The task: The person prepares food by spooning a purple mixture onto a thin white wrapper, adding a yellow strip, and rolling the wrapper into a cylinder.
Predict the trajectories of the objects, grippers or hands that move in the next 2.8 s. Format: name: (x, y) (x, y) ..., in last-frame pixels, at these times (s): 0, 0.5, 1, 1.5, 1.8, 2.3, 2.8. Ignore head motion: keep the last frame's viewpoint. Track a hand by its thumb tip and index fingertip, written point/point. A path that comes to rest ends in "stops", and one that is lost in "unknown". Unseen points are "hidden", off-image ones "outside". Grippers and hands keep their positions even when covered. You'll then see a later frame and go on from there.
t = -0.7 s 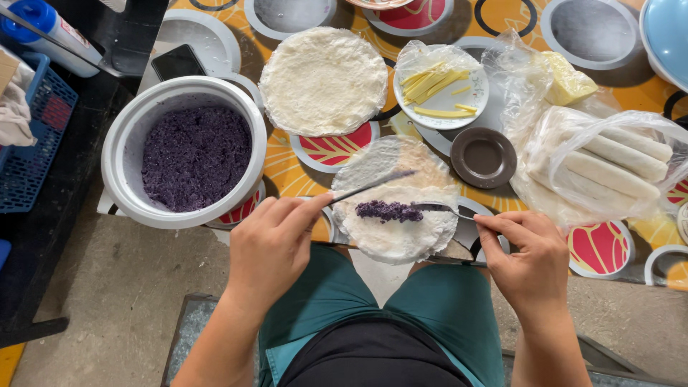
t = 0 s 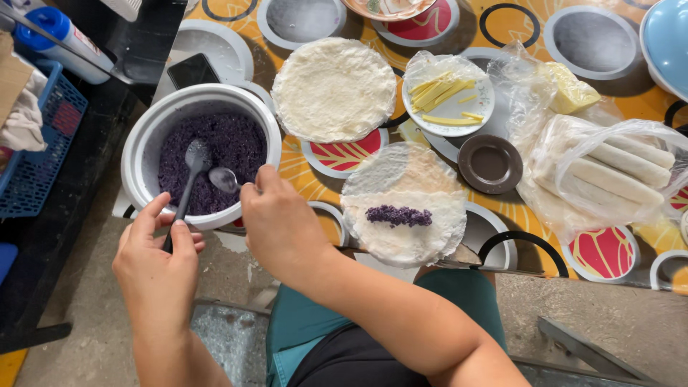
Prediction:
short yellow cheese strip: (472, 116) (472, 116) (472, 116) (471, 108) (427, 168) (418, 204) (418, 204)
left hand: (179, 222)/(166, 193) (334, 276)/(329, 275) (377, 252)/(389, 228) (372, 246)/(384, 224) stops
right hand: (256, 223)/(251, 202) (305, 351)/(279, 321) (462, 180)/(462, 159) (475, 107)/(477, 102) (434, 174)/(434, 164) (445, 183)/(439, 170) (473, 96)/(473, 91)

